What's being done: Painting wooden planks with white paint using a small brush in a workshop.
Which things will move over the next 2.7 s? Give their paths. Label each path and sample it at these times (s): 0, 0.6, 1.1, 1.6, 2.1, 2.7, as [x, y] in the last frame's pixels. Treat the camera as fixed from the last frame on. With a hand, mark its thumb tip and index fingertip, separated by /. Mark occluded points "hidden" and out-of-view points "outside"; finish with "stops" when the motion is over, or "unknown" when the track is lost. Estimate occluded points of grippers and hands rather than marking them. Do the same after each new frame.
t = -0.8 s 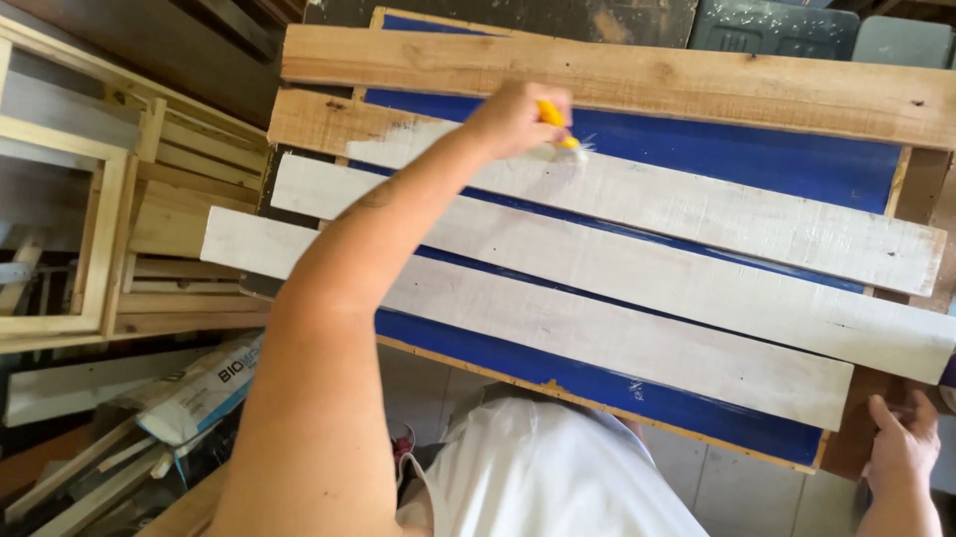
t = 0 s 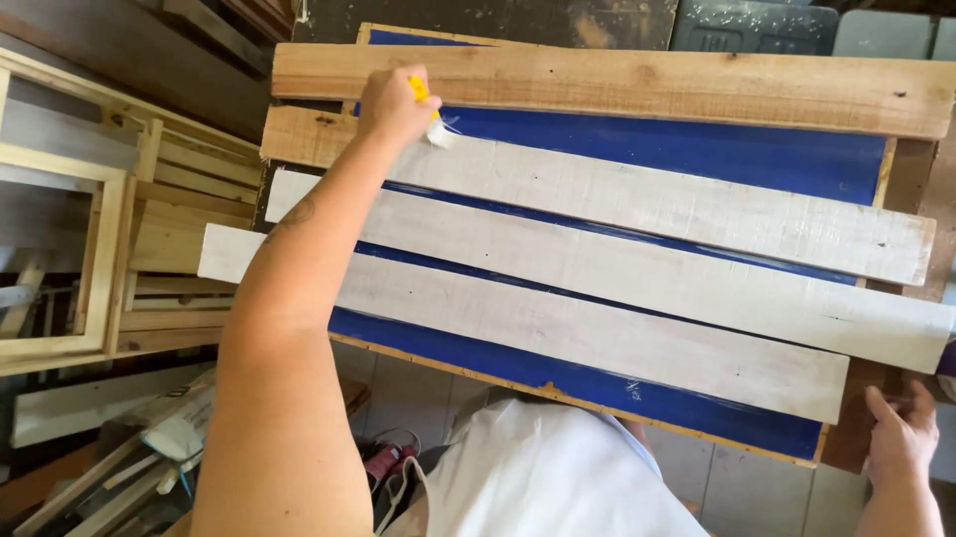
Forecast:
small yellow-handled paintbrush: [429, 110] [484, 122] [364, 105] [351, 121] [348, 123] [307, 147]
left hand: [433, 100]/[424, 105] [489, 101]/[477, 107] [366, 85]/[358, 89] [351, 107]/[346, 110] [349, 103]/[339, 106] [298, 127]/[290, 142]

